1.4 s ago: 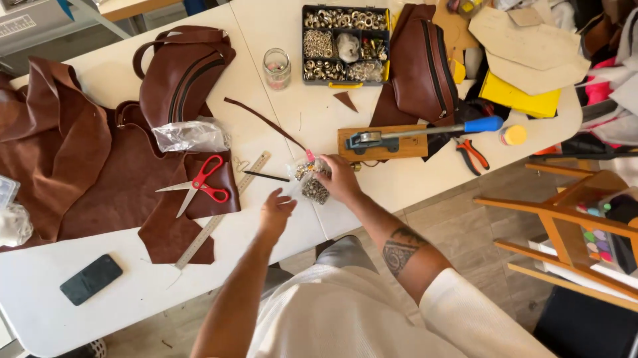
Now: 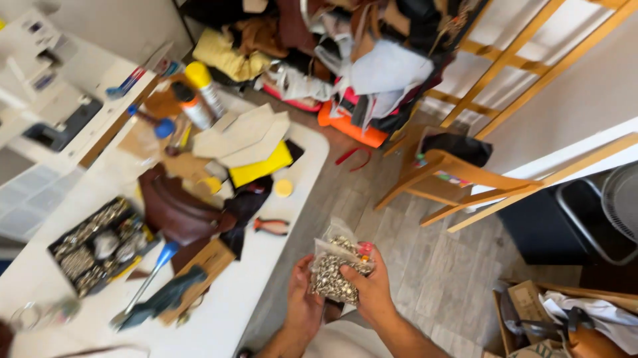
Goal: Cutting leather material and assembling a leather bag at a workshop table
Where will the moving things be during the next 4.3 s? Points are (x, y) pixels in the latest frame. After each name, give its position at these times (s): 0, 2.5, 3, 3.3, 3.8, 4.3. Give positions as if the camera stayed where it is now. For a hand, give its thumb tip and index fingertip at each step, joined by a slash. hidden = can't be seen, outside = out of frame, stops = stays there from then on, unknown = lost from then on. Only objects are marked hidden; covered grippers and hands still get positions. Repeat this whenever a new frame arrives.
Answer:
small plastic bags of metal rivets: (339, 268) outside outside hidden hidden hidden
left hand: (299, 274)/(312, 258) outside outside outside (291, 70)/(295, 70) (344, 154)/(344, 156)

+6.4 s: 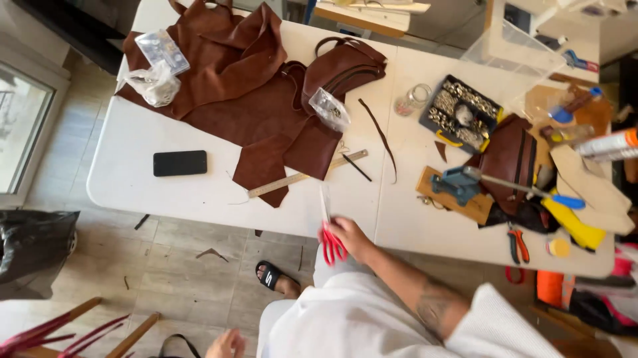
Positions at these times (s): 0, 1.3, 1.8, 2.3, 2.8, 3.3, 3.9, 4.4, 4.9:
red-handled scissors: (329, 234) hidden (392, 195) stops
clear plastic bag: (330, 108) (325, 118) (386, 139) (407, 150) stops
metal ruler: (304, 175) (304, 175) (304, 175) (304, 175) (304, 175) (304, 175) (305, 190) (313, 198) (321, 199)
left hand: (239, 339)/(235, 328) (221, 269)/(221, 263) (205, 244)/(206, 237) (241, 235)/(236, 237) (251, 236)/(246, 238) (264, 220)/(262, 212) (279, 203)/(280, 196) (272, 210)/(271, 199) (288, 219)/(290, 213)
right hand: (323, 224)/(321, 232) (340, 134)/(358, 111) (406, 124)/(405, 128) (357, 230)/(357, 232) (379, 233)/(382, 237) (373, 253)/(374, 251) (341, 233)/(341, 227) (328, 228)/(328, 220) (331, 238)/(331, 231)

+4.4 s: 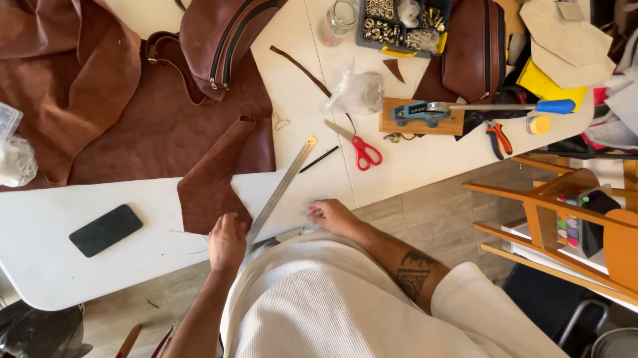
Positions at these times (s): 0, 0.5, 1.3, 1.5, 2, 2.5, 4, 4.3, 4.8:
metal ruler: (280, 191) (290, 181) (338, 158) (378, 147) (386, 146) stops
brown leather waist bag with strap: (224, 42) (224, 42) (224, 42) (224, 42) (224, 42) (193, 22) (215, 225) (314, 217) (438, 169)
left hand: (244, 224)/(237, 214) (265, 218)/(264, 211) (326, 203)/(323, 190) (295, 223)/(291, 216) (259, 244)/(259, 234) (227, 278)/(223, 269) (256, 212)/(269, 186) (287, 201)/(301, 179) (365, 211)/(373, 182)
right hand: (309, 216)/(306, 205) (316, 222)/(314, 212) (377, 192)/(379, 189) (406, 180)/(413, 180) (373, 168)/(374, 157) (240, 24)/(259, 45) (324, 229)/(313, 202) (330, 223)/(305, 236) (433, 209)/(416, 217)

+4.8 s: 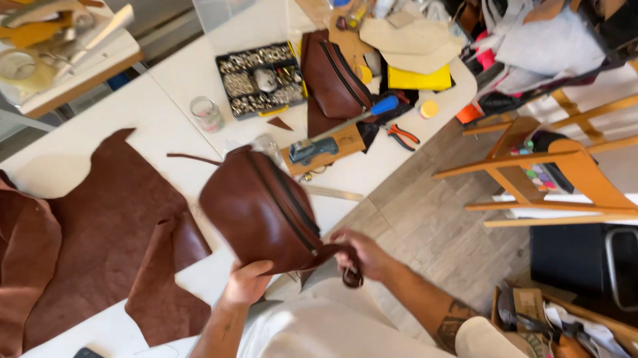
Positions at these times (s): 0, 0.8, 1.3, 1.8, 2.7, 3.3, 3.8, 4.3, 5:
brown leather waist bag with strap: (261, 211) (379, 219) (282, 255) (186, 275) (189, 277) (191, 273) (185, 279) (187, 276) (183, 274)
left hand: (270, 263)/(271, 232) (346, 250)/(352, 224) (227, 260)/(255, 248) (163, 291)/(133, 273) (170, 300)/(148, 301) (191, 308)/(166, 309) (196, 319)/(183, 313) (201, 321)/(193, 315) (202, 329)/(195, 322)
right hand: (344, 229)/(332, 244) (395, 230)/(391, 227) (308, 274)/(312, 259) (246, 266)/(244, 245) (248, 232)/(240, 227) (242, 252)/(242, 242) (242, 260)/(242, 259) (232, 239)/(224, 237) (256, 259)/(253, 257)

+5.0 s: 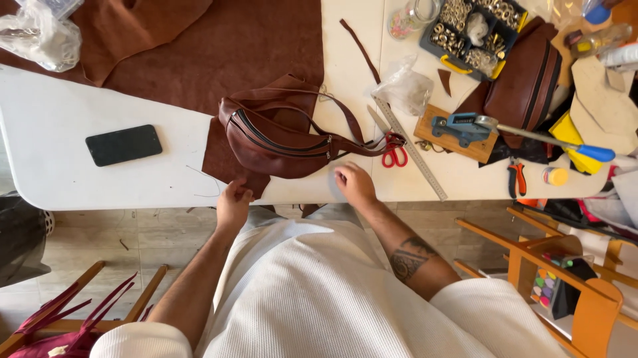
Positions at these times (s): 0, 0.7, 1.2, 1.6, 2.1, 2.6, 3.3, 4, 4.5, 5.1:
wooden chair with pink cushion: (75, 323) (75, 323) (75, 323) outside outside outside (209, 271) (275, 249) (297, 260) (280, 261)
left hand: (249, 193)/(246, 182) (236, 326)/(229, 321) outside outside outside outside/(100, 356) (233, 298)/(230, 300) (269, 291)/(251, 287) (314, 310)/(297, 317) (300, 299)/(295, 300)
right hand: (336, 175)/(335, 172) (354, 192)/(351, 190) (346, 225)/(345, 221) (332, 268)/(331, 262) (303, 302)/(304, 299) (308, 309)/(309, 302) (363, 357)/(360, 352) (438, 302)/(435, 299) (466, 287)/(462, 282) (453, 265)/(448, 261)

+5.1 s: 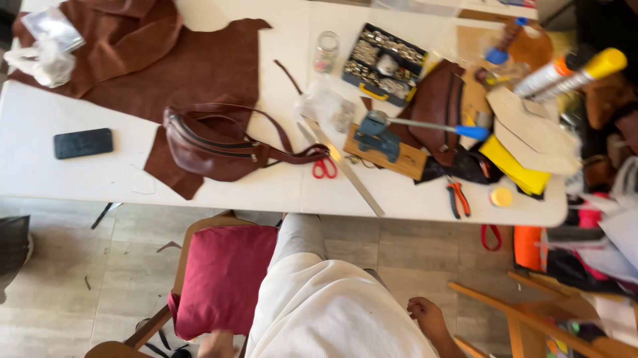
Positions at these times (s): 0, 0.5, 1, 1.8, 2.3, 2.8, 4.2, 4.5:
red-handled scissors: (321, 161) (321, 161) (321, 161) (321, 161) (321, 161) (328, 163) (284, 232) (273, 239)
brown leather waist bag with strap: (211, 146) (218, 147) (212, 62) (216, 78) (216, 78) (216, 78) (216, 78) hidden
wooden chair with pink cushion: (219, 283) (191, 237) (191, 237) (191, 237) hidden hidden hidden hidden
brown leather piece: (171, 169) (171, 169) (171, 169) (171, 169) (171, 169) (178, 161) (231, 177) (240, 178)
left hand: (234, 332)/(229, 335) (230, 149)/(227, 136) (209, 43)/(201, 44) (202, 189)/(189, 155) (180, 168)/(179, 154) (196, 222)/(185, 196) (231, 243)/(235, 222) (221, 229)/(223, 224)
right hand: (412, 306)/(408, 303) (336, 216)/(336, 214) (314, 196)/(314, 196) (279, 179)/(288, 183) (286, 187)/(292, 184) (333, 177)/(336, 166) (279, 254)/(286, 239) (267, 264)/(272, 248)

